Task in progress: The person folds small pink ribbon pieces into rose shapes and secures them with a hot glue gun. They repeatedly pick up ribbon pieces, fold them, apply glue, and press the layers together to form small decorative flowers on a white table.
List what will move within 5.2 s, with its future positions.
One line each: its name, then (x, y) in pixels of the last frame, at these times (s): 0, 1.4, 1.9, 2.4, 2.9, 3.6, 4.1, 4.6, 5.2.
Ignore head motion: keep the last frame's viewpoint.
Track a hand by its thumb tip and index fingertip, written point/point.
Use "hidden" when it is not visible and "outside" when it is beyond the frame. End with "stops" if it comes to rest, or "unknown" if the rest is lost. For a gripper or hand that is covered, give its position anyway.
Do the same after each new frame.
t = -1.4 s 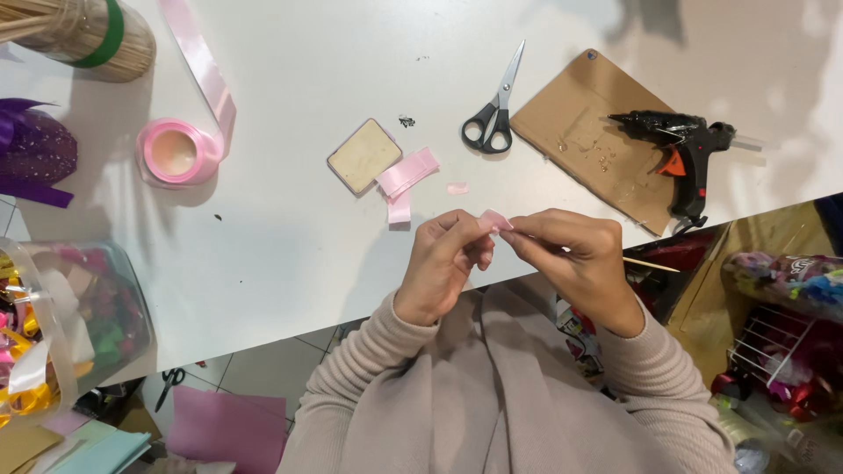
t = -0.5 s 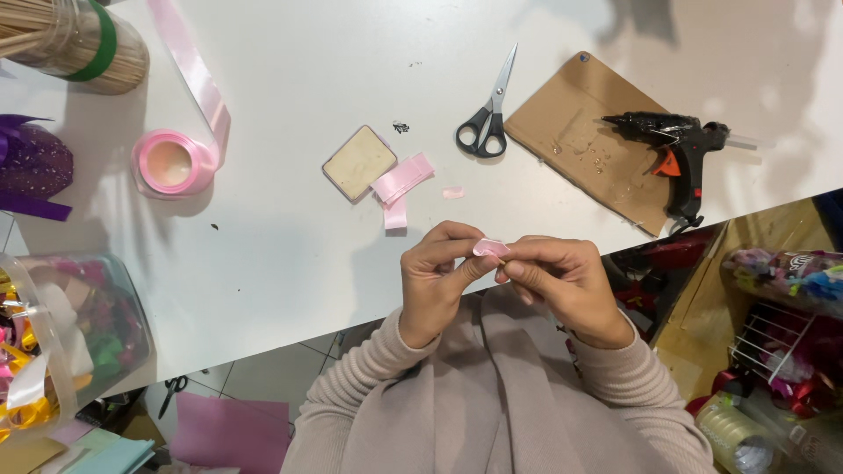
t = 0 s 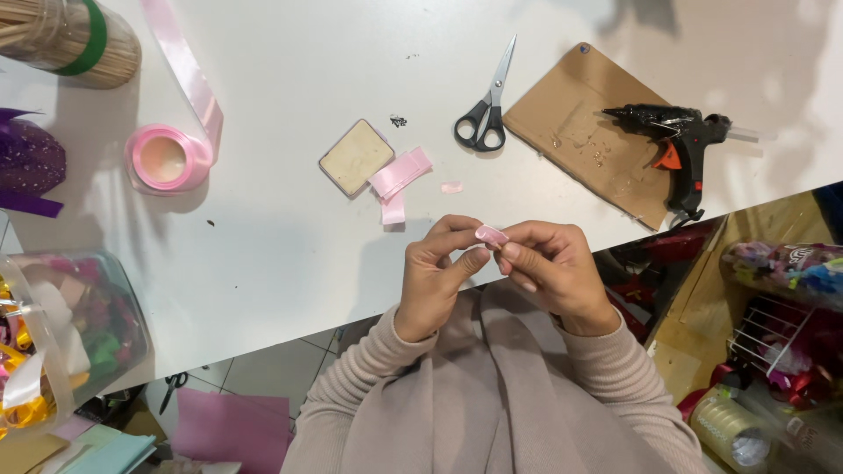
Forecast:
wooden skewer with pink ribbon rosebud: (494, 240) (485, 269) (493, 300) (499, 305) (502, 309) (496, 317) (499, 314) (527, 308) (501, 308)
left hand: (494, 245)/(495, 230) (495, 277)/(489, 265) (504, 303)/(492, 290) (515, 312)/(497, 303) (512, 319)/(495, 304) (510, 333)/(507, 317) (515, 324)/(526, 299) (489, 362)/(507, 295) (505, 312)/(508, 308)
right hand: (502, 246)/(489, 240) (498, 285)/(496, 272) (503, 283)/(497, 293) (500, 294)/(494, 312) (492, 305)/(497, 317) (492, 314)/(500, 333) (501, 308)/(497, 309) (520, 306)/(511, 313) (493, 308)/(492, 317)

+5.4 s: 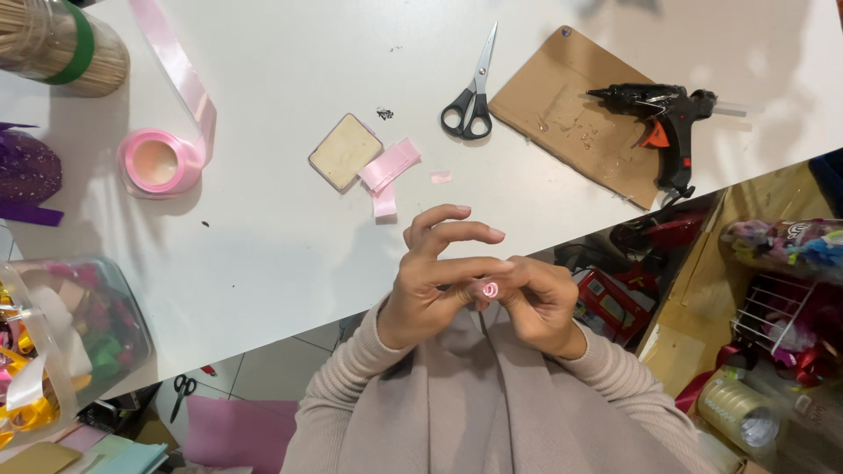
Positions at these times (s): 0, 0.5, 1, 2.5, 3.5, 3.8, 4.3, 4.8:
wooden skewer with pink ribbon rosebud: (490, 290) (518, 235) (509, 179) (520, 180) stops
black hot glue gun: (664, 112) (664, 112) (664, 112) (664, 112) (668, 108) (663, 142) (693, 157) (670, 170)
small pink ribbon piece: (389, 163) (389, 163) (389, 163) (387, 181) (460, 190) (465, 178) (569, 209) (602, 230)
left hand: (497, 289)/(506, 270) (438, 266)/(413, 196) (396, 212)/(370, 201) (415, 237)/(387, 215) (474, 202)/(464, 186) (475, 186)/(475, 180) (570, 235)/(559, 208) (592, 239)/(588, 235)
right hand: (485, 284)/(483, 296) (523, 239)/(516, 237) (493, 160)/(489, 151) (427, 198)/(420, 190) (669, 131)/(690, 126) (648, 171)/(685, 144) (629, 205)/(644, 235) (607, 221)/(627, 203)

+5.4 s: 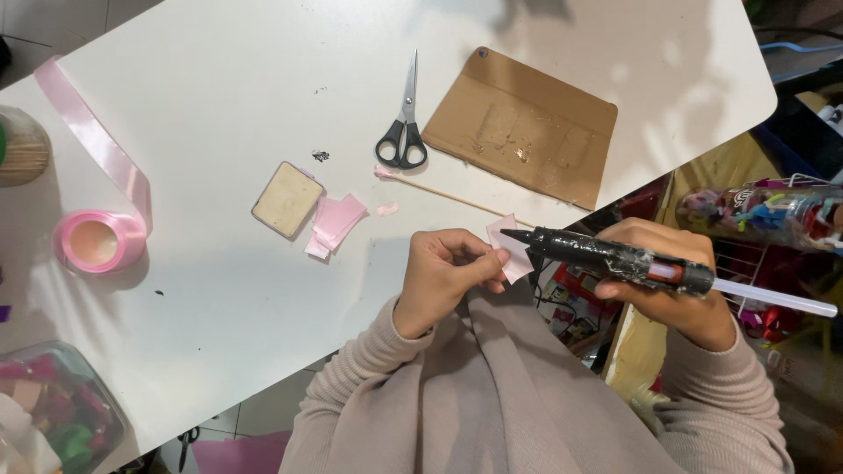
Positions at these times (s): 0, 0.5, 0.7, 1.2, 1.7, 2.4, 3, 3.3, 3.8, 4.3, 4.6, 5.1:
black hot glue gun: (613, 259) (599, 256) (599, 256) (594, 254) (618, 270) (597, 263) (614, 231) (596, 134) (564, 129) stops
small pink ribbon piece: (510, 249) (507, 252) (505, 253) (504, 253) (489, 240) (483, 237) (478, 237) (475, 237) (479, 245) (483, 254) (484, 259) (494, 272)
left hand: (509, 255)/(500, 268) (505, 258)/(498, 268) (504, 257)/(495, 270) (503, 257)/(494, 270) (487, 247)/(478, 259) (481, 245)/(473, 258) (476, 243)/(467, 260) (473, 243)/(464, 261) (476, 250)/(467, 266) (481, 258)/(468, 272) (484, 263)/(472, 274) (492, 276)/(477, 283)
right hand: (593, 293)/(600, 264) (583, 290)/(593, 264) (585, 289)/(594, 265) (581, 288)/(593, 264) (618, 310)/(596, 272) (586, 292)/(593, 280) (611, 264)/(599, 250) (598, 147)/(585, 159) (570, 140)/(585, 143) (546, 176)/(554, 185) (532, 192)/(535, 195) (523, 236)/(500, 208)

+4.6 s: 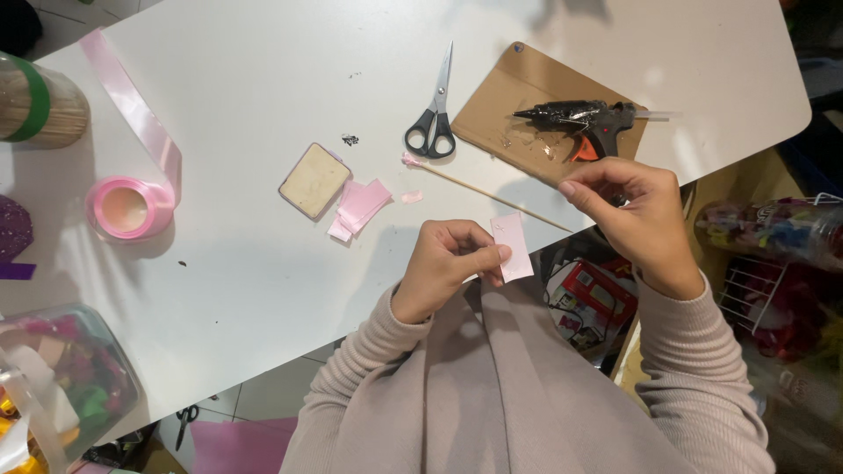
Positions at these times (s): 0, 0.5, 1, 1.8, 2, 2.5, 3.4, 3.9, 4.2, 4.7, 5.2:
small pink ribbon piece: (511, 248) (520, 262) (520, 275) (507, 279) (508, 278) (509, 277) (505, 273) (506, 276) (508, 275) stops
left hand: (510, 252)/(497, 262) (518, 265)/(502, 271) (513, 281)/(510, 280) (507, 266)/(508, 278) (508, 264)/(507, 278) (504, 258)/(514, 269) (501, 258)/(510, 257) stops
right hand: (563, 184)/(565, 188) (553, 226)/(531, 198) (522, 250)/(508, 238) (522, 252)/(505, 252) (525, 253)/(506, 253) (525, 251)/(508, 252) (532, 242)/(513, 248) (532, 252)/(516, 258) (531, 243)/(513, 253) (511, 247)/(514, 251) (509, 248)/(520, 255)

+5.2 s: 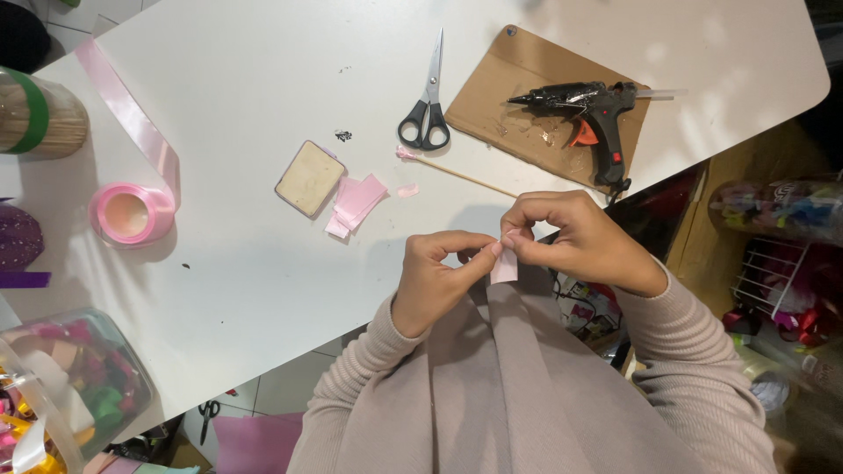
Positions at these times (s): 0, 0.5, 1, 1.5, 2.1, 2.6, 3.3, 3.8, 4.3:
small pink ribbon piece: (503, 261) (501, 257) (501, 254) (494, 238) (479, 226) (481, 221) (474, 215) stops
left hand: (498, 247)/(503, 246) (492, 240)/(499, 239) (493, 244)/(500, 243) (485, 236)/(488, 234) (468, 223)/(474, 224) (473, 226)/(479, 225) (490, 236)/(482, 224) (484, 228)/(478, 223) (477, 224)/(479, 220)
right hand: (505, 240)/(517, 246) (497, 232)/(501, 237) (494, 230)/(494, 236) (532, 189)/(509, 178) (491, 245)/(497, 243) (498, 234)/(506, 232) (491, 230)/(507, 229) (481, 231)/(500, 227) (481, 231)/(497, 228)

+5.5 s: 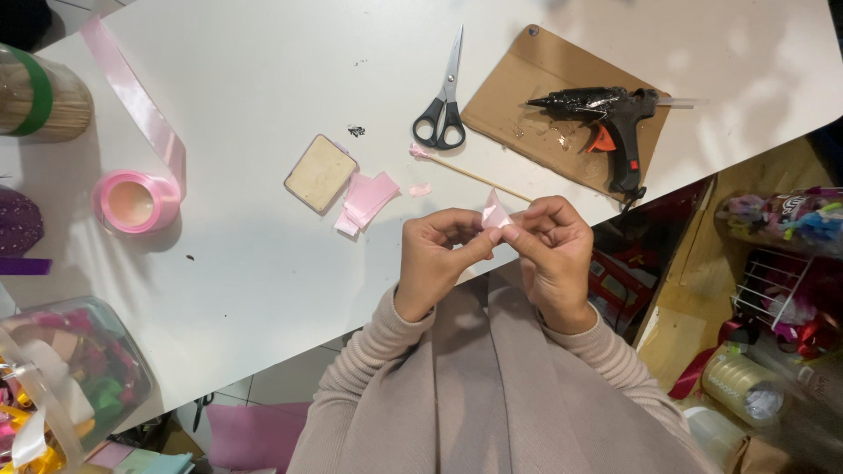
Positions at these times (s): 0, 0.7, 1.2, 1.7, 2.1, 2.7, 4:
black hot glue gun: (613, 113) (613, 113) (613, 113) (613, 113) (611, 114) (643, 187) (604, 232)
left hand: (503, 235)/(494, 226) (492, 225)/(487, 207) (486, 218)/(486, 212) (479, 218)/(480, 208) (478, 215)/(478, 212) (484, 218)/(488, 212) (496, 220)/(497, 212)
right hand: (507, 225)/(527, 213) (499, 236)/(501, 234) (497, 238)/(500, 238) (567, 188)/(568, 177) (610, 149)/(630, 150) (628, 205)/(633, 194) (582, 244)/(599, 243)

